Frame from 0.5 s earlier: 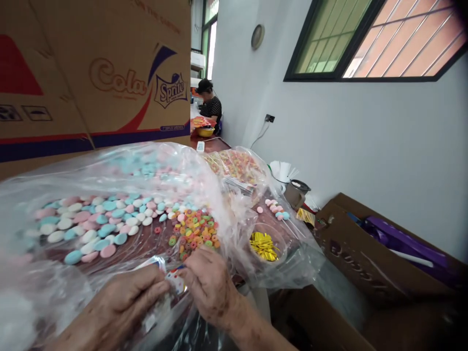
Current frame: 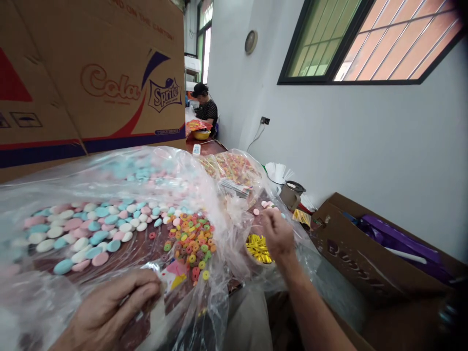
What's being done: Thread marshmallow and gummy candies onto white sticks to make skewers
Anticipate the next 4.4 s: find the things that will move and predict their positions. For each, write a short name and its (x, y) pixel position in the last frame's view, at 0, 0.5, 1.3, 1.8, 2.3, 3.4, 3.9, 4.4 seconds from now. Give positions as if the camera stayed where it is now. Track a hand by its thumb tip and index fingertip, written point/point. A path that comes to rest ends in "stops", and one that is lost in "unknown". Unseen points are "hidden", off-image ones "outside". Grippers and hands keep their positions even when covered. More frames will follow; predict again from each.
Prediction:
marshmallow and gummy skewer: (265, 205) (272, 207) (186, 270) (177, 281) (170, 301) (154, 303) (157, 314) (159, 261)
clear printed candy wrapper: (162, 283) (147, 290) (119, 304) (133, 304) (124, 329) (128, 316) (141, 311) (125, 243)
right hand: (242, 231)/(236, 241) (285, 219)/(282, 226) (225, 261)/(216, 262) (212, 265)/(209, 275) (203, 274)/(205, 286) (194, 286)/(193, 305) (183, 316)/(186, 333) (176, 288)/(180, 301)

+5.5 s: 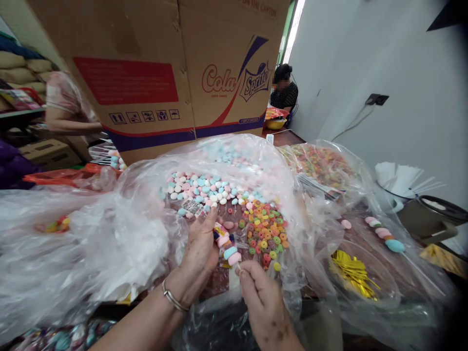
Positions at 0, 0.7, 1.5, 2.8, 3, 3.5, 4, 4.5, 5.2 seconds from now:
clear printed candy wrapper: (204, 217) (203, 217) (197, 214) (203, 221) (202, 222) (220, 223) (216, 231) (214, 230) (211, 231)
left hand: (220, 202)/(216, 217) (214, 202)/(212, 211) (215, 201)/(213, 207) (208, 200)/(206, 209) (203, 203)/(205, 211) (237, 222)/(231, 227) (224, 211)/(219, 217) (222, 208)/(217, 218) (218, 206)/(213, 219)
right hand: (239, 271)/(233, 281) (243, 267)/(237, 280) (236, 271)/(231, 288) (239, 274)/(231, 269) (234, 272)/(227, 276) (236, 259)/(236, 278) (237, 270)/(232, 271) (238, 264)/(236, 279) (235, 266)/(229, 280)

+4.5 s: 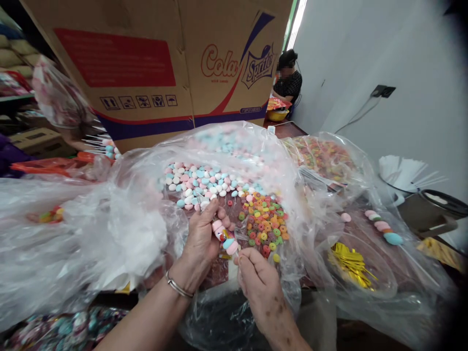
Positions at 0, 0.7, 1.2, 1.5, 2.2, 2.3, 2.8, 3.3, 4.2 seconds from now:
marshmallow and gummy skewer: (223, 234) (218, 234) (219, 225) (219, 220) (226, 212) (216, 211) (233, 214) (215, 261) (232, 247)
clear printed candy wrapper: (214, 222) (210, 223) (218, 223) (218, 219) (226, 212) (216, 211) (233, 214) (215, 261) (232, 247)
left hand: (222, 199)/(217, 209) (218, 197)/(213, 211) (233, 212)/(224, 222) (235, 211)/(226, 221) (250, 231)/(256, 250) (241, 226)/(247, 244) (249, 262)/(254, 261) (245, 261)/(251, 258) (246, 245)/(242, 257)
right hand: (238, 255)/(236, 270) (235, 257)/(229, 271) (228, 246)/(224, 256) (236, 260)/(227, 266) (237, 253)/(226, 263) (241, 253)/(231, 260) (241, 235)/(235, 247) (238, 257)/(234, 263) (339, 245)/(332, 254)

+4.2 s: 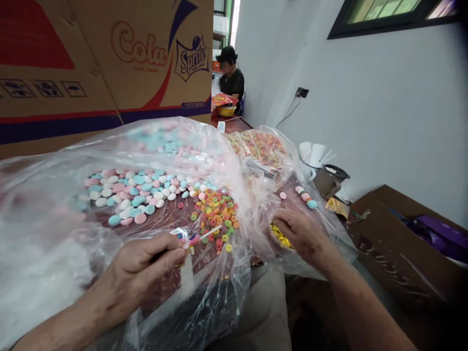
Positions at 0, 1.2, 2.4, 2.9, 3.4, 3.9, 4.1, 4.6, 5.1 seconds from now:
marshmallow and gummy skewer: (170, 255) (173, 286) (184, 282) (157, 297) (187, 236) (161, 245) (104, 242) hidden hidden
clear printed candy wrapper: (170, 255) (173, 286) (184, 282) (157, 297) (187, 236) (161, 245) (104, 242) hidden hidden
clear printed candy wrapper: (175, 235) (175, 235) (175, 235) (175, 235) (175, 235) (175, 235) (175, 235) (162, 250) (153, 257)
gold twist tie: hidden (281, 207) (198, 248) (194, 236) (190, 224) (164, 256) (104, 290) hidden hidden
left hand: (185, 249)/(184, 262) (201, 251)/(194, 271) (201, 247)/(195, 254) (189, 290)/(185, 294) (182, 227)/(187, 236) (151, 223)/(169, 235) (99, 248)/(105, 238) unknown
right hand: (273, 222)/(270, 231) (286, 215)/(278, 214) (207, 252)/(201, 260) (199, 276)/(193, 280) (198, 221)/(194, 231) (172, 243)/(169, 249) (130, 283)/(126, 297) (176, 238)/(173, 235) (175, 225)/(177, 234)

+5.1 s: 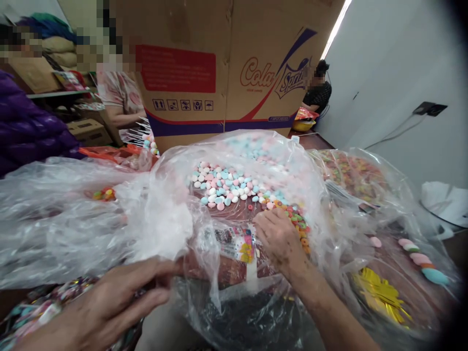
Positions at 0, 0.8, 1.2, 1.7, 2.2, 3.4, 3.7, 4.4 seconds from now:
marshmallow and gummy skewer: (420, 260) (420, 260) (422, 257) (441, 242) (287, 259) (260, 266) (247, 265) (236, 283)
clear printed candy wrapper: (233, 242) (280, 254) (269, 252) (257, 250) (248, 253) (246, 263) (245, 266) (246, 285)
left hand: (164, 287)/(178, 269) (275, 252)/(269, 264) unknown
right hand: (254, 223)/(253, 231) (304, 246)/(306, 272) (458, 271)/(442, 269) outside (367, 282)/(351, 275) (315, 269)/(316, 285) (300, 269)/(301, 281) (294, 251)/(288, 254)

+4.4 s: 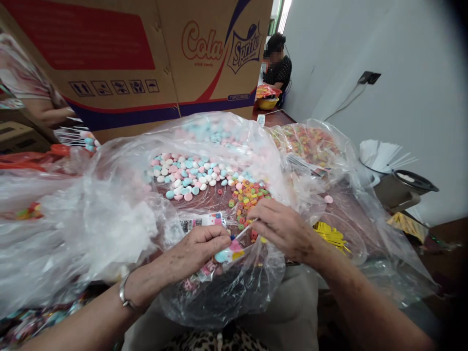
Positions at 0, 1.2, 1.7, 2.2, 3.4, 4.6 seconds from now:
marshmallow and gummy skewer: (208, 267) (209, 279) (218, 283) hidden (254, 270) hidden
clear printed candy wrapper: (208, 267) (209, 280) (208, 286) hidden (245, 274) hidden
left hand: (232, 237)/(228, 255) (234, 252)/(241, 271) (248, 265)/(235, 284) unknown
right hand: (249, 224)/(247, 228) (239, 248)/(237, 257) (246, 269)/(236, 258) (309, 232)/(301, 239) (311, 227)/(305, 231) (252, 265)/(247, 264)

